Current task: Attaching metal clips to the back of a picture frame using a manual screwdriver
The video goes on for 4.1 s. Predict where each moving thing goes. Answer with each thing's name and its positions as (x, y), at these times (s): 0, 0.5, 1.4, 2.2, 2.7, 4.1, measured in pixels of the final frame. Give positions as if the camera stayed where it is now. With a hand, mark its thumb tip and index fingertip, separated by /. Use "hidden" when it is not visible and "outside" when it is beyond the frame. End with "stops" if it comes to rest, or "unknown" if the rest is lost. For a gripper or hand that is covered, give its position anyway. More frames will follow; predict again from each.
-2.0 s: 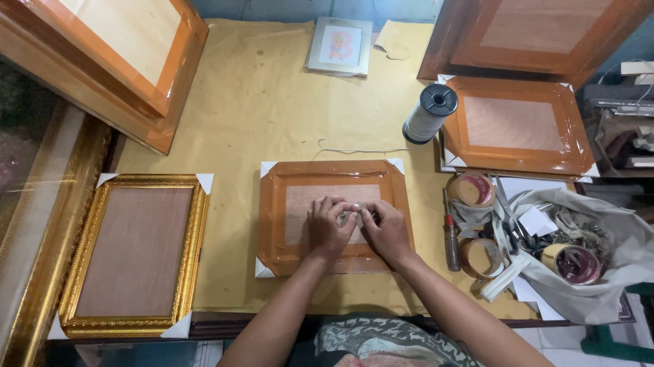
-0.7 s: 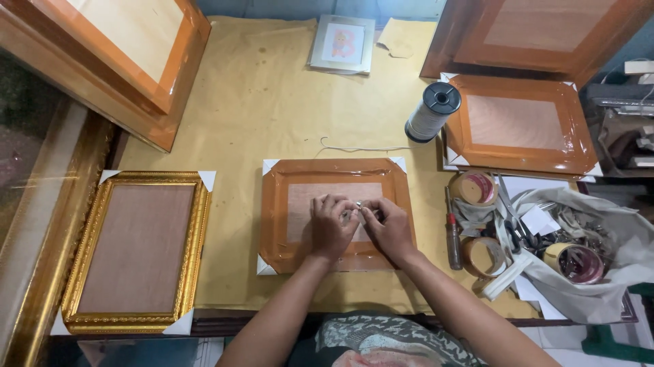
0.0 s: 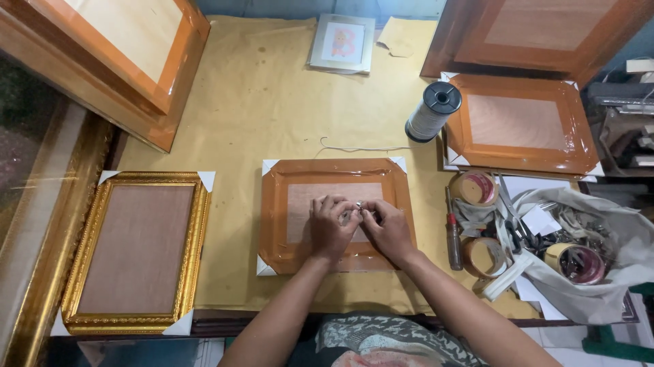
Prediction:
left hand: (353, 215)/(355, 212) (358, 216)/(358, 209) (358, 215)/(357, 213) (357, 210)/(354, 210) (352, 205)/(351, 207) (345, 215)/(342, 200)

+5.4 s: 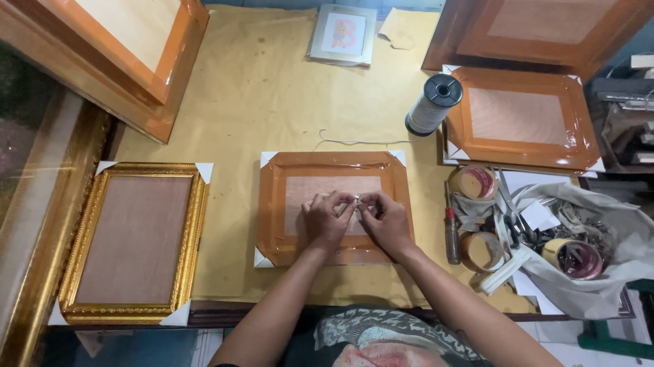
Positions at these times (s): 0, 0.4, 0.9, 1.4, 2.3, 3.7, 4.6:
right hand: (362, 209)/(363, 203) (364, 208)/(362, 200) (361, 207)/(363, 202) (366, 206)/(376, 206) (363, 211)/(374, 212) (361, 208)/(357, 200) (367, 209)/(366, 205)

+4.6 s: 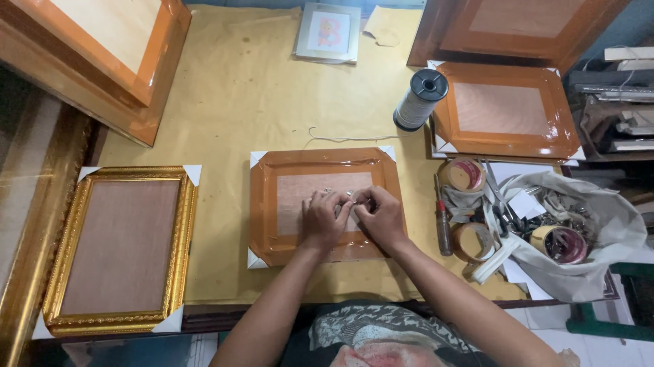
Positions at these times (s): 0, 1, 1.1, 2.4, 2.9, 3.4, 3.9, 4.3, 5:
left hand: (351, 205)/(350, 205) (325, 199)/(324, 183) (327, 198)/(329, 192) (357, 218)/(355, 214) (350, 203)/(347, 200) (352, 205)/(347, 201) (352, 200)/(342, 204) (353, 202)/(349, 209) (350, 206)/(352, 205)
right hand: (359, 205)/(358, 201) (373, 194)/(367, 182) (372, 195)/(365, 183) (377, 194)/(373, 183) (355, 203)/(352, 197) (355, 200)/(357, 196) (361, 195)/(372, 196) (356, 203)/(365, 200) (361, 199)/(371, 194)

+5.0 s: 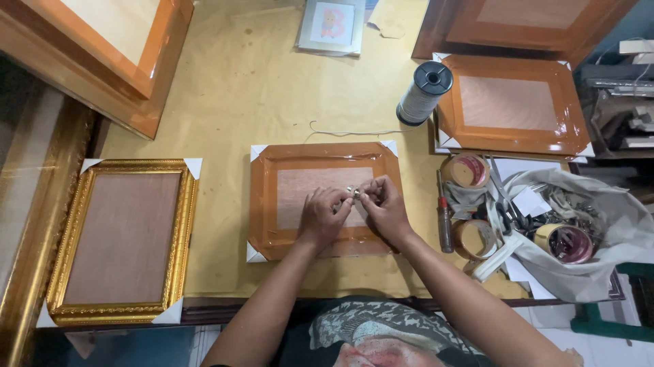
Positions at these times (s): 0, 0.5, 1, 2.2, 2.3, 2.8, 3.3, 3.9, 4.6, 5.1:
left hand: (351, 201)/(353, 200) (349, 200)/(350, 201) (349, 199)/(348, 200) (337, 193)/(335, 192) (337, 193)/(335, 192) (334, 192)/(333, 190) (335, 191)/(335, 190) (341, 194)/(341, 191) stops
right hand: (362, 194)/(372, 189) (359, 197)/(371, 198) (352, 200)/(350, 192) (359, 193)/(355, 181) (354, 193)/(351, 180) (348, 195)/(348, 189) (346, 198)/(347, 192) (356, 189)/(355, 186) (355, 190)/(347, 187) (354, 196)/(351, 183)

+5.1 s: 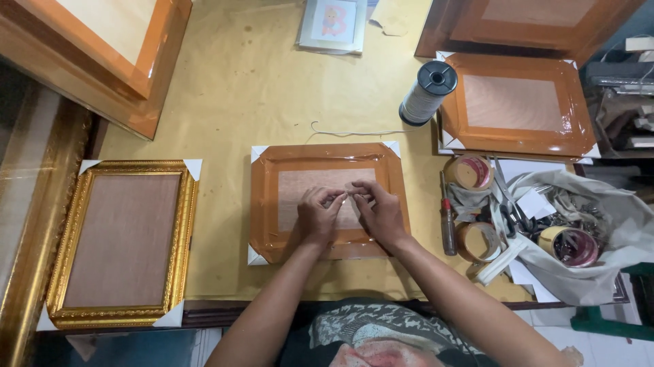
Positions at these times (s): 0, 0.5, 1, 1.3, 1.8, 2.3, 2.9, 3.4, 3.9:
right hand: (355, 197)/(353, 184) (352, 199)/(353, 185) (354, 197)/(356, 186) (352, 199)/(358, 193) (355, 198)/(365, 193) (374, 191)/(374, 181) (357, 196)/(359, 196) (356, 191)/(361, 192) (355, 194)/(356, 186)

